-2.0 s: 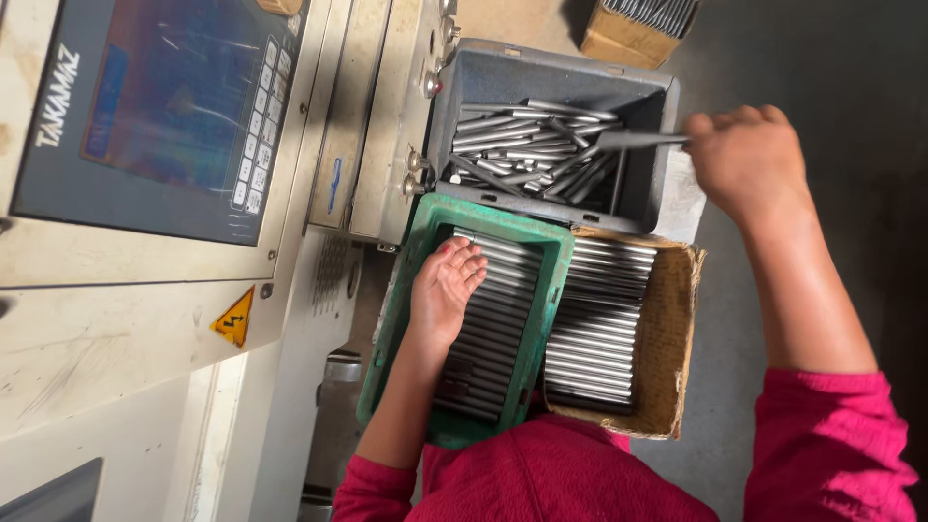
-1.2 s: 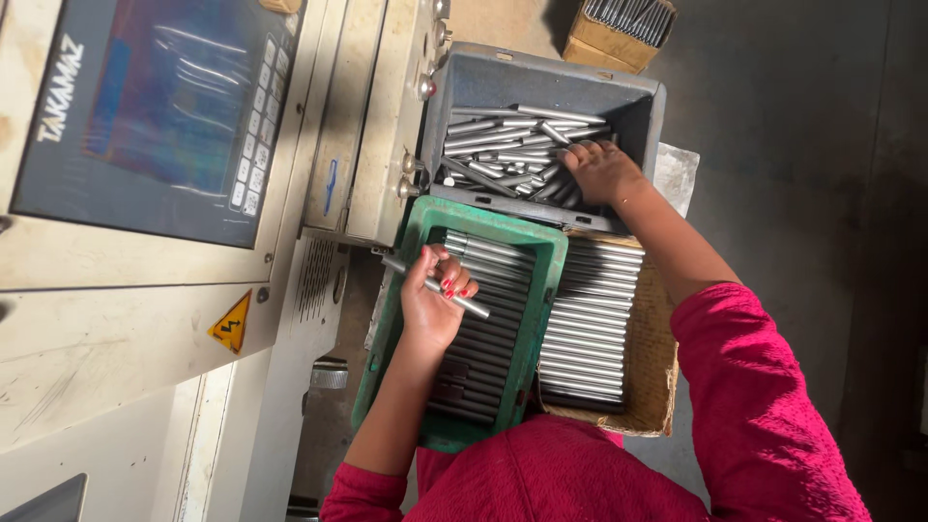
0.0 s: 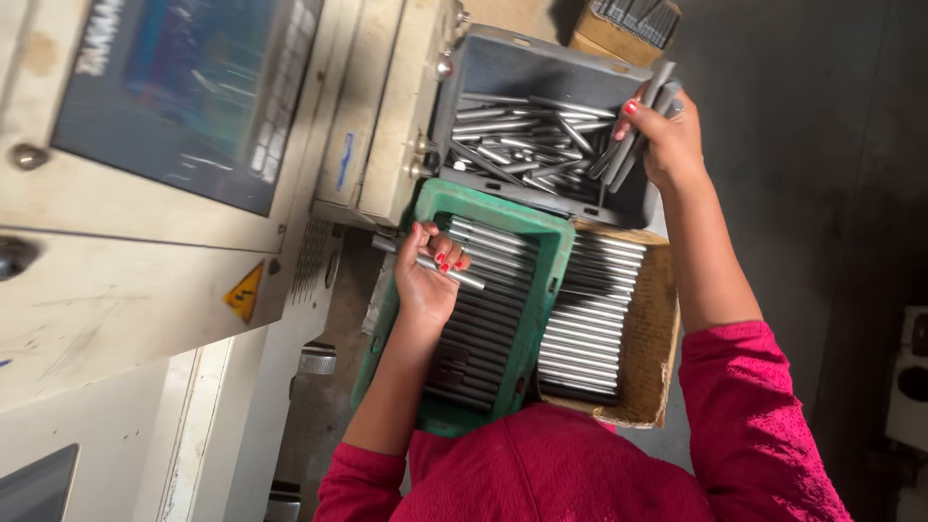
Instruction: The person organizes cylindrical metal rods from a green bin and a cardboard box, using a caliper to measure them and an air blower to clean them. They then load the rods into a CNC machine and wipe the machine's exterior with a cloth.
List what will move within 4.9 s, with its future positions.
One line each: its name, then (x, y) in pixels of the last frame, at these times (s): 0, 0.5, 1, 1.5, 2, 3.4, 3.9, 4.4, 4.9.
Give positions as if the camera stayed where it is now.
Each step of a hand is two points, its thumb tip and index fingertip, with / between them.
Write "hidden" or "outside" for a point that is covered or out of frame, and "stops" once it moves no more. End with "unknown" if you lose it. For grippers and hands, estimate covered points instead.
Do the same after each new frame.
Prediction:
single steel rod: (429, 262) (448, 266) (456, 266) (461, 278) hidden hidden hidden hidden hidden
bundle of steel rods: (635, 128) (617, 175) (458, 241) (467, 258) (494, 319) (441, 400) (387, 505) outside outside
plain steel rod blank: hidden hidden hidden hidden hidden hidden (579, 256) (464, 362) outside
plain steel rod blank: hidden hidden hidden hidden hidden hidden (588, 262) (477, 366) outside
white sliding door with windows and handle: (72, 449) (72, 449) (72, 449) (72, 449) (72, 449) (72, 449) (72, 449) (72, 449) outside
left hand: (414, 224)/(432, 233) (445, 234)/(470, 216) (445, 231)/(465, 215) (482, 250)/(475, 218) (520, 320)/(516, 292) (441, 394)/(435, 372) (388, 500)/(378, 479) outside outside
right hand: (628, 109)/(637, 103) (591, 161)/(605, 160) (455, 210)/(459, 176) (586, 267)/(546, 253) (562, 306)/(521, 295) (590, 300)/(599, 270) (584, 277)/(596, 259) (444, 397)/(452, 385) outside

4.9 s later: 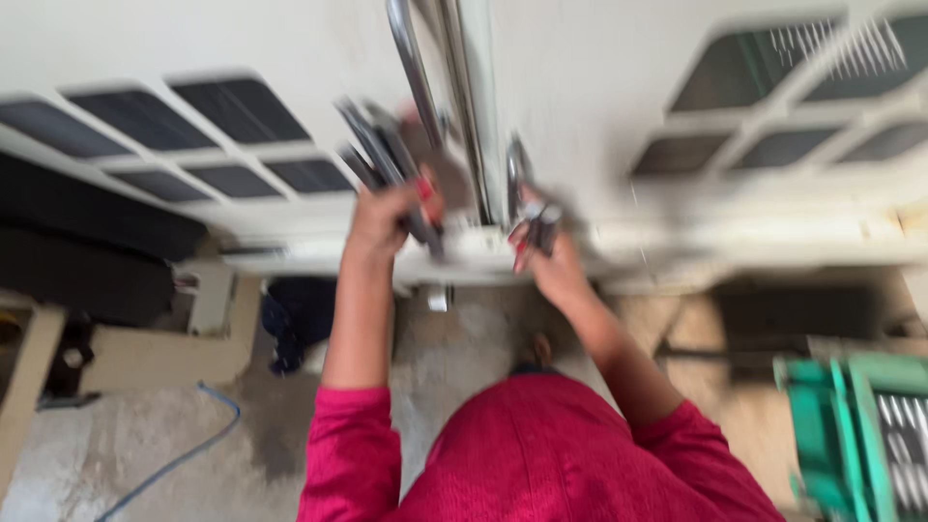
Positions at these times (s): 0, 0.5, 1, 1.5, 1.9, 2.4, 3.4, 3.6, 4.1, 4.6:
bundle of steel rods: (389, 174) (411, 199) (309, 247) (152, 253) (164, 261) (350, 342) (282, 326) (275, 341) (268, 345) (263, 347)
plain steel rod blank: (542, 225) (548, 258) (717, 248) (894, 263) (670, 255) (462, 247) (373, 120) (364, 87) (344, 28) (352, 14)
plain steel rod blank: (534, 236) (533, 270) (726, 266) (894, 283) (658, 272) (441, 262) (299, 306) (287, 324) (280, 331) (275, 334)
machined steel rod: hidden hidden hidden hidden hidden hidden (290, 28) (290, 28) (290, 28) (304, 64)
white sliding door with windows and handle: (218, 123) (249, 111) (195, 144) (179, 213) (58, 185) stops
white sliding door with windows and handle: (725, 109) (728, 73) (832, 138) (864, 187) (891, 196) stops
left hand: (424, 188)/(421, 130) (442, 243)/(459, 197) (341, 274)/(348, 240) (199, 277)/(178, 233) (158, 270)/(149, 253) (342, 331)/(344, 319) (267, 324)/(267, 316) (254, 345)/(255, 335) (246, 354)/(249, 343) (242, 354)/(245, 343)
right hand: (520, 245)/(517, 240) (537, 284)/(526, 261) (699, 279)/(692, 277) (861, 260)/(843, 268) (654, 297)/(654, 280) (473, 268)/(464, 265) (372, 114)/(365, 113) (362, 70)/(350, 82) (370, 4)/(340, 14) outside/(367, 12)

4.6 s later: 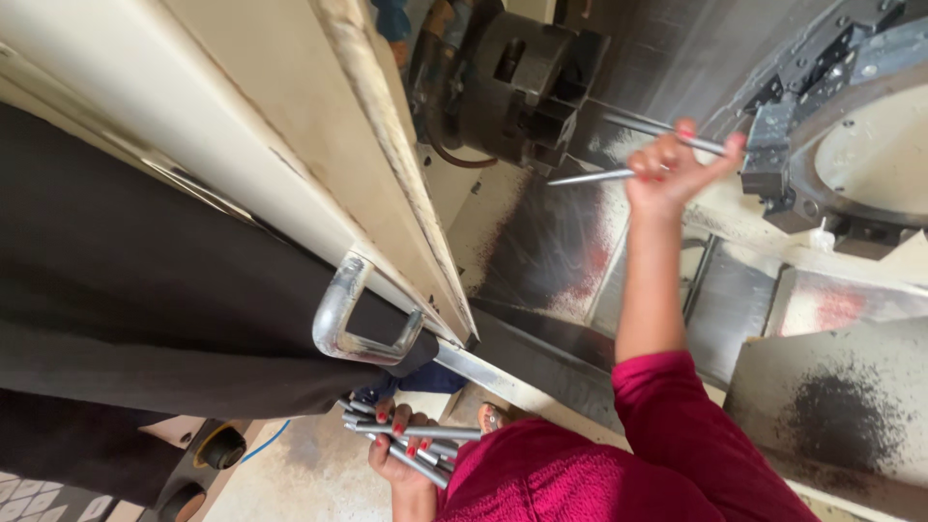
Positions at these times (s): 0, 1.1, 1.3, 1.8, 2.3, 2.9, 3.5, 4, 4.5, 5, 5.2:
bundle of steel rods: (402, 441) (405, 477) (407, 487) (467, 475) outside outside outside outside outside (902, 321) (791, 376)
plain steel rod blank: (664, 133) (591, 122) (590, 123) hidden hidden hidden hidden hidden hidden hidden hidden
plain steel rod blank: (418, 431) (427, 469) (429, 483) (509, 497) outside outside outside outside outside outside outside
machined steel rod: (597, 177) (547, 167) (545, 167) (642, 427) outside outside outside outside outside hidden hidden
left hand: (381, 442)/(384, 423) (394, 479)/(395, 456) (396, 489)/(397, 465) (462, 478)/(467, 455) outside outside outside outside outside (906, 279)/(918, 286) (798, 344)/(803, 345)
right hand: (745, 140)/(685, 141) (638, 94)/(605, 82) (633, 90)/(599, 78) (644, 358)/(616, 360) outside outside outside outside outside outside outside

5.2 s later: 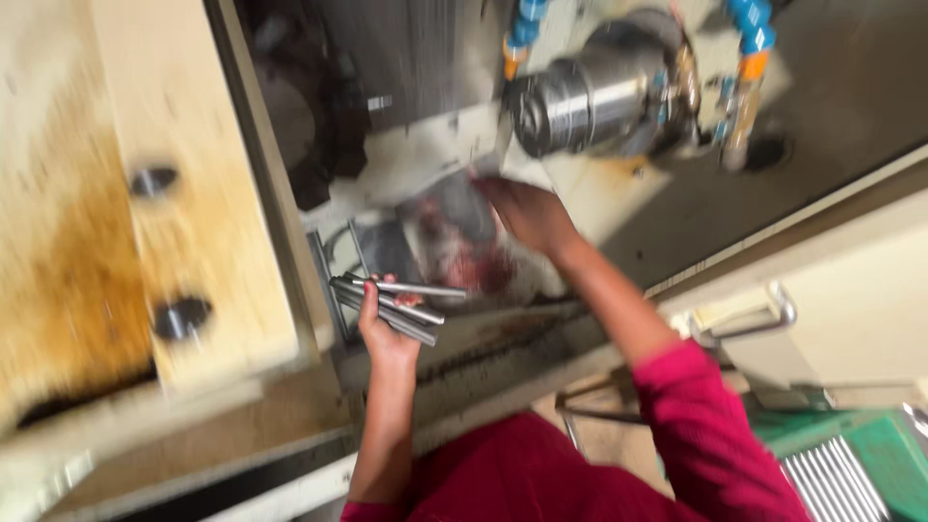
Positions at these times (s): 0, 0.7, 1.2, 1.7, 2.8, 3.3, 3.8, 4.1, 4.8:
bundle of steel rods: (386, 309) (394, 403) (396, 397) (389, 406) (369, 495) outside outside outside outside
plain steel rod blank: (478, 186) (487, 142) (507, 108) (503, 127) (498, 119) hidden hidden hidden hidden
machined steel rod: (413, 289) (413, 380) (416, 373) (410, 381) (399, 459) outside outside outside outside
white sliding door with windows and handle: (805, 254) (805, 254) (805, 254) (805, 254) (738, 234) hidden hidden hidden hidden
left hand: (367, 285)/(375, 282) (384, 380)/(383, 374) (386, 373)/(388, 370) (379, 382)/(378, 375) (358, 480)/(352, 463) outside outside outside outside
right hand: (495, 201)/(472, 177) (480, 167)/(452, 165) (506, 146)/(488, 114) (514, 145)/(480, 116) (688, 288)/(751, 253) unknown

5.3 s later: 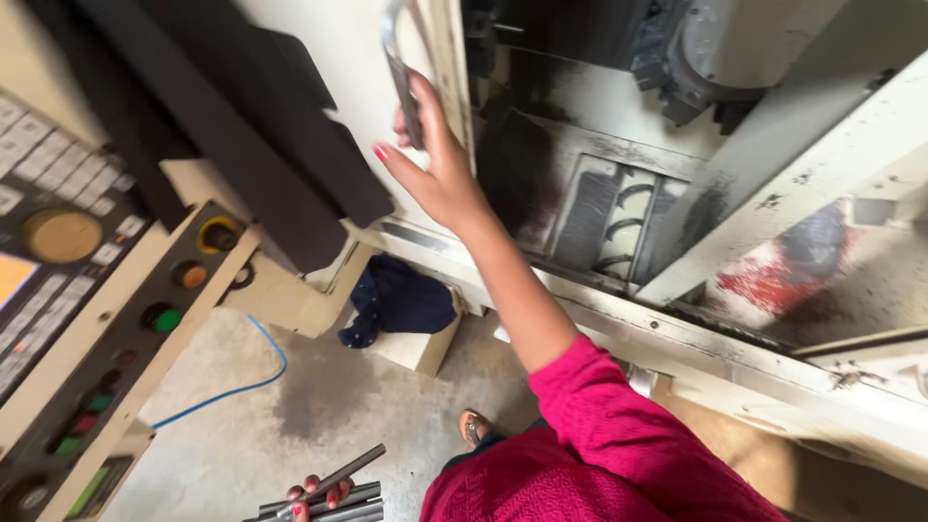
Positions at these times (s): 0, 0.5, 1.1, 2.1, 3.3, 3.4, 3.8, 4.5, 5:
bundle of steel rods: (322, 506) (357, 423) (411, 381) (452, 346) outside outside outside outside outside
machined steel rod: (336, 479) (381, 400) (437, 367) (480, 351) outside outside outside outside hidden
white sliding door with windows and handle: (370, 101) (469, 104) (452, 137) (452, 137) (452, 137) hidden hidden hidden hidden
white sliding door with windows and handle: (884, 362) (884, 362) outside (919, 289) stops
left hand: (294, 499)/(293, 492) (346, 414)/(343, 404) (405, 366)/(404, 358) (460, 333)/(463, 326) outside outside outside outside outside
right hand: (383, 154)/(415, 80) (557, 264)/(661, 172) (923, 359)/outside (632, 371)/(701, 336) outside outside outside outside outside

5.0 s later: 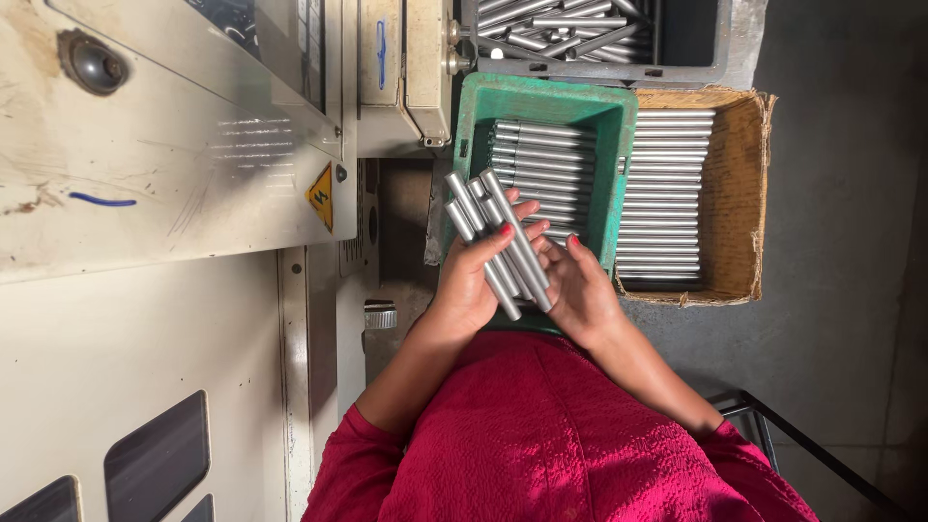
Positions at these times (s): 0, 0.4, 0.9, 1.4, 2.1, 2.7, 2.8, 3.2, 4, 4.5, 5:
bundle of steel rods: (497, 244) (499, 252) (562, 247) (644, 219) (620, 189) hidden hidden hidden hidden hidden hidden
machined steel rod: (520, 239) (520, 239) (520, 239) (520, 239) (520, 239) (520, 239) (520, 239) (520, 239) (513, 234) (499, 213) (572, 208)
machined steel rod: hidden hidden hidden hidden hidden hidden hidden hidden (508, 233) (504, 220) (543, 222)
dark slotted metal gauge: (518, 274) (518, 274) (518, 274) (518, 274) (518, 274) (518, 274) (518, 274) (518, 274) (507, 275) (496, 263) (516, 261)
left hand: (507, 230)/(513, 194) (508, 234)/(510, 202) (571, 219)/(575, 203) (628, 190)/(651, 186) (597, 241)/(591, 222) (557, 261)/(566, 247) (546, 261)/(555, 246) (526, 251)/(535, 238) (492, 267)/(493, 240) (499, 271)/(485, 248) (502, 262)/(505, 251)
right hand: (568, 241)/(529, 237) (554, 256)/(527, 250) (608, 304)/(605, 257) (677, 235)/(667, 212) (654, 217)/(650, 193) (626, 207)/(631, 191) (626, 204)/(638, 187) (663, 188)/(676, 172) (529, 241)/(519, 208) (516, 213)/(516, 198) (571, 218)/(568, 229)

